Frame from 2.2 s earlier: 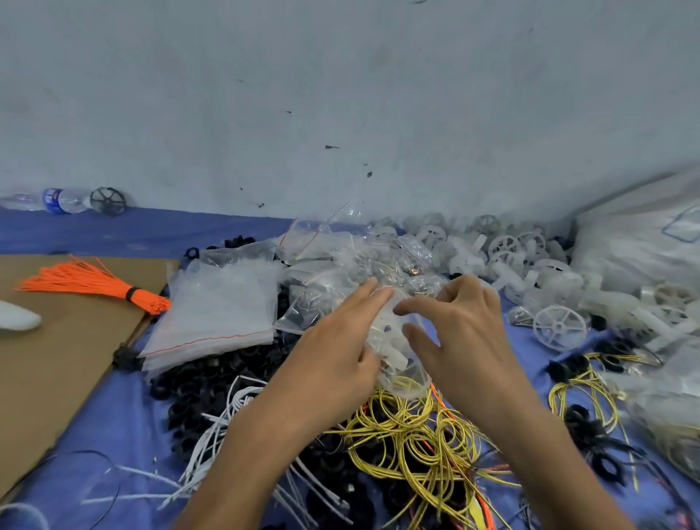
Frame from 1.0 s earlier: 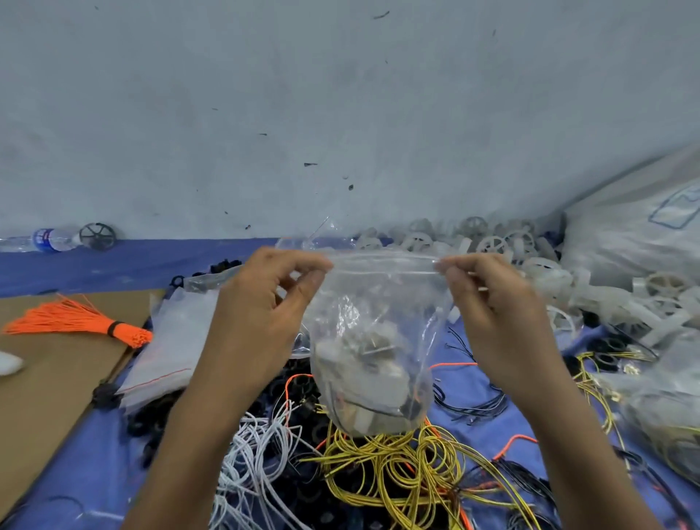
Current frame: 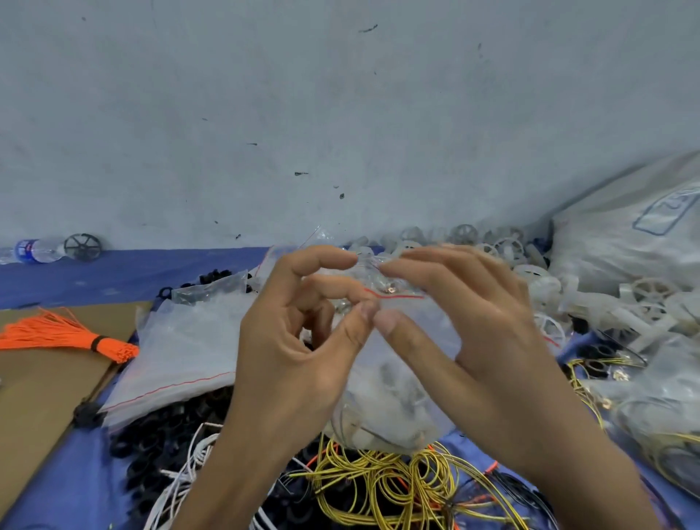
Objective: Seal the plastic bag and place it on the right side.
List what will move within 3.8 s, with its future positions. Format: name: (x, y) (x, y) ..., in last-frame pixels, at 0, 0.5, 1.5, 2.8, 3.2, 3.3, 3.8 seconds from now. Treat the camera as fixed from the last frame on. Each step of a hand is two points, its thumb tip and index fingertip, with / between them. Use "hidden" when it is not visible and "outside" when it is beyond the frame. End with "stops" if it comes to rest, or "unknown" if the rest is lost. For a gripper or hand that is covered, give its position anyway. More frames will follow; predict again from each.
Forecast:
clear zip bag of parts: (388, 377) (397, 382) (362, 363) (368, 378) (372, 383) (370, 379) (333, 418)
left hand: (373, 304)/(351, 265) (374, 307)/(354, 269) (316, 297)/(312, 295) (373, 319)/(371, 312) (376, 323)/(376, 318) (363, 317)/(367, 309) (333, 306)/(319, 312)
right hand: (389, 307)/(382, 273) (394, 313)/(396, 315) (423, 308)/(427, 307) (403, 315)/(396, 318) (399, 325)/(390, 327) (412, 318)/(403, 319) (422, 319)/(416, 321)

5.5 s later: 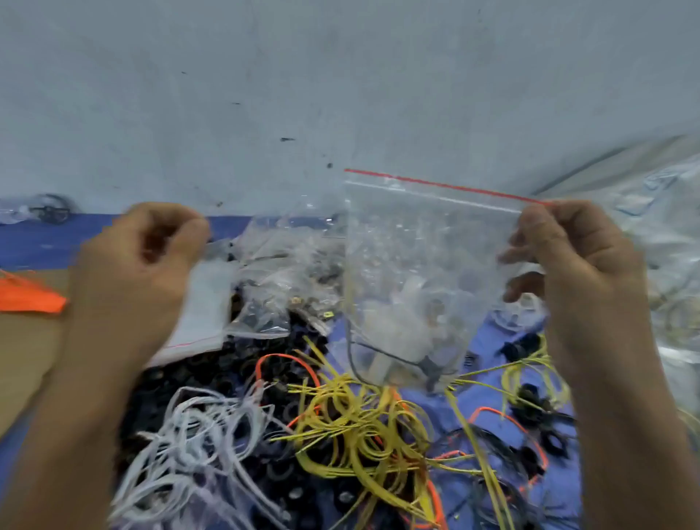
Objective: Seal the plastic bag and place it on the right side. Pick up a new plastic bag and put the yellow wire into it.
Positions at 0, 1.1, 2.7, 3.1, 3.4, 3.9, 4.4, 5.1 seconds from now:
clear zip bag of parts: (418, 284) hidden outside stops
clear zip bag with red stripe: hidden hidden hidden (327, 468) (298, 457) (240, 433) (222, 424) (171, 427)
coiled yellow wire: hidden hidden hidden hidden hidden hidden (370, 415) (478, 358)

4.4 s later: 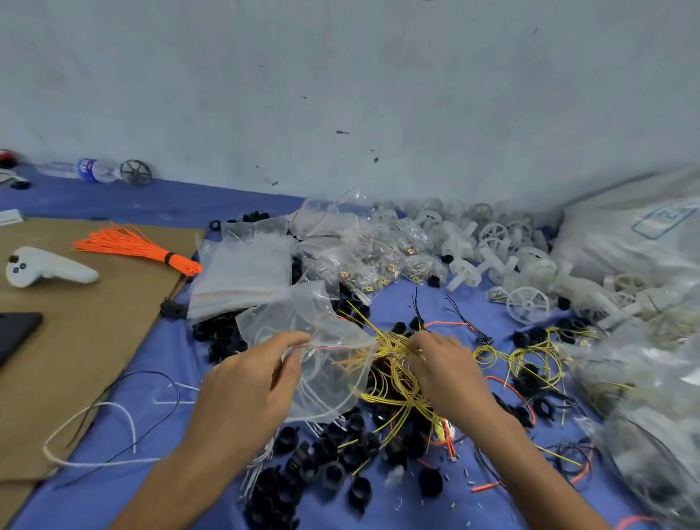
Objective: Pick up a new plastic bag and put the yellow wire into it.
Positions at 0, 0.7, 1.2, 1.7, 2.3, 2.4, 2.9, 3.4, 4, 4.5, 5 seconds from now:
clear zip bag with red stripe: (306, 352) (300, 339) (333, 374) (333, 374) (333, 374) (333, 374) (319, 354) (259, 366) (333, 355) (325, 342) (336, 352)
coiled yellow wire: (402, 366) (494, 325) (495, 394) (508, 394) (426, 433) (421, 448) (437, 480) (300, 366) (299, 342) (299, 318) (297, 337)
left hand: (300, 358)/(313, 340) (416, 380)/(398, 337) (494, 445)/(476, 425) (448, 454)/(440, 467) (411, 483)/(411, 484) (413, 511)/(409, 512) (297, 461)/(322, 419) (317, 477)/(359, 416) (323, 455)/(379, 405) (318, 393)/(345, 328) (331, 394)/(356, 342)
right hand: (407, 352)/(407, 345) (545, 314)/(503, 323) (516, 355)/(486, 372) (563, 345)/(526, 357) (446, 443)/(418, 438) (438, 454)/(417, 443) (452, 456)/(429, 472) (334, 362)/(330, 358) unknown

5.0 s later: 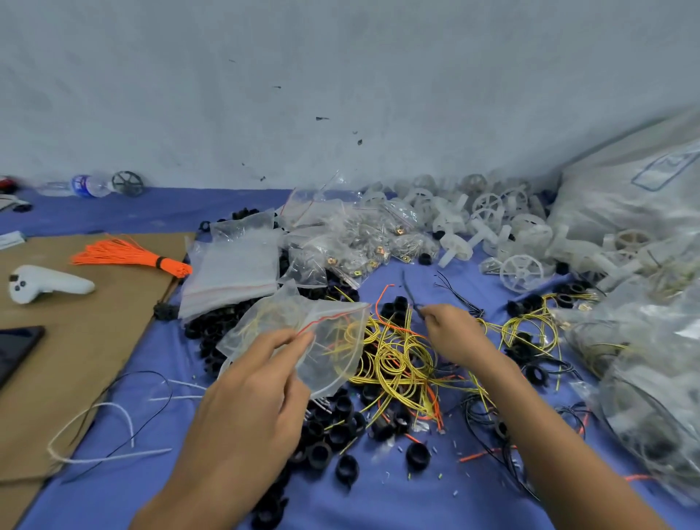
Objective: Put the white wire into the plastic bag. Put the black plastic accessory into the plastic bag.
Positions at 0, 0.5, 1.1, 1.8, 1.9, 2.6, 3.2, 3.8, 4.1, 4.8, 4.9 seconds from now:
clear zip bag with red stripe: (297, 337) (301, 339) (296, 355) (228, 186) (253, 213) (286, 293) (274, 308) (267, 335) (265, 334) (289, 345) (293, 347)
coiled yellow wire: (260, 326) (272, 326) (255, 344) (227, 249) (237, 218) (270, 292) (236, 307) (230, 330) (233, 324) (253, 333) (254, 335)
thin black wire: (413, 301) (476, 376) (295, 357) hidden hidden hidden hidden hidden hidden hidden hidden
coiled white wire: hidden hidden hidden hidden hidden (281, 359) (356, 330) (255, 338) (249, 329) (264, 332) (266, 334)
left hand: (299, 378)/(321, 325) (311, 385)/(329, 328) (331, 437)/(369, 357) (175, 175)/(187, 111) (219, 217)/(236, 158) (256, 311)/(276, 259) (275, 349)/(293, 289) (293, 414)/(326, 336) (290, 417)/(319, 335) (307, 409)/(333, 336) (312, 412)/(340, 340)
right hand: (433, 314)/(424, 316) (448, 362)/(434, 357) (313, 422)/(322, 392) (349, 320)/(334, 320) (323, 351)/(309, 351) (277, 374)/(279, 368) (376, 331)/(382, 323) (255, 414)/(258, 391) (302, 419)/(293, 394) (416, 460)/(407, 459) (414, 466)/(409, 459)

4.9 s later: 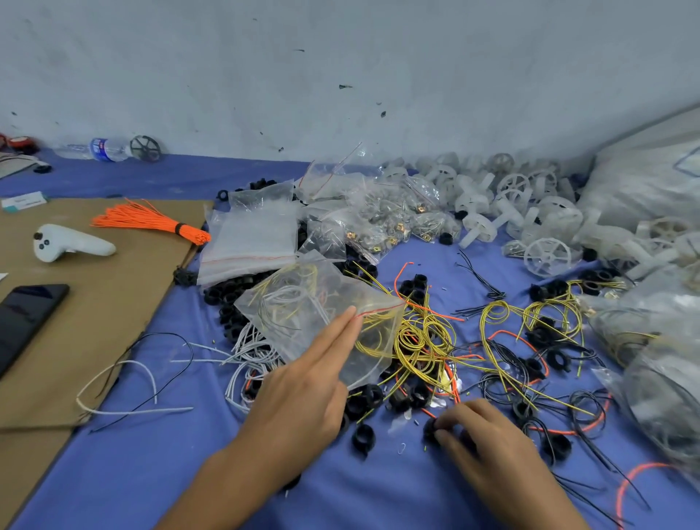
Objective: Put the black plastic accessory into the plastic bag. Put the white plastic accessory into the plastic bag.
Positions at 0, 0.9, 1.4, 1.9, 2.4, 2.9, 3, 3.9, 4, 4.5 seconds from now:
clear zip bag with red stripe: (319, 315) (325, 304) (327, 294) (328, 285) (308, 293) (331, 276) (339, 279) (306, 296) (302, 297) (318, 296)
coiled yellow wire: (279, 301) (294, 282) (295, 271) (295, 261) (281, 276) (278, 278) (278, 279) (273, 283) (270, 285) (259, 278)
coiled white wire: (291, 301) (293, 298) (293, 288) (293, 278) (284, 290) hidden hidden hidden hidden hidden
black plastic ring: (434, 432) (414, 309) hidden hidden hidden hidden hidden hidden hidden hidden
white plastic spoked wheel: (478, 228) (478, 228) (480, 228) (469, 242) (353, 309) (319, 284) (323, 282) (298, 295) (294, 295) (285, 289)
white plastic spoked wheel: (547, 257) (547, 257) (547, 257) (547, 257) (547, 257) (547, 257) (545, 253) (387, 329) (365, 334) (316, 310)
right hand: (431, 438)/(427, 432) (401, 313)/(395, 316) (480, 248)/(477, 236) (492, 238)/(476, 243) (395, 330)/(355, 309) (498, 261)/(481, 257) (538, 264)/(525, 258) (416, 319)/(394, 323) (385, 327)/(360, 331) (408, 287)/(383, 273)

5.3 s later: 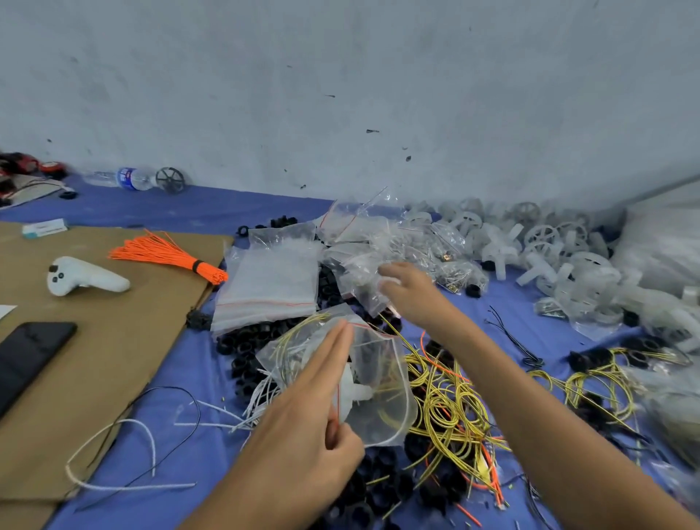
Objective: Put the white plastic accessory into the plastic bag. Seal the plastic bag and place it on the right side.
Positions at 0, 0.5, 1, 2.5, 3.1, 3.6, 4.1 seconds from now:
clear zip bag with red stripe: (350, 372) (344, 384) (320, 378) (408, 392) (444, 488) (437, 523) (426, 492)
coiled yellow wire: (297, 339) (297, 355) (293, 362) hidden hidden hidden hidden
white plastic spoked wheel: (304, 361) (312, 374) (317, 378) hidden hidden hidden hidden
white plastic spoked wheel: (348, 391) (360, 409) hidden (398, 461) outside outside outside
small clear packet of metal hardware: (366, 282) (539, 435) (389, 413) hidden hidden hidden hidden
left hand: (357, 430)/(362, 317) (372, 438)/(380, 328) (370, 462)/(392, 347) (324, 296)/(332, 290) (361, 381)/(363, 375) (363, 389)/(369, 380) (338, 378)/(340, 379)
right hand: (384, 283)/(374, 278) (572, 358)/(512, 350) (380, 425)/(351, 428) (503, 277)/(505, 284) (495, 341)/(489, 339) (367, 403)/(381, 390) (434, 387)/(432, 379)

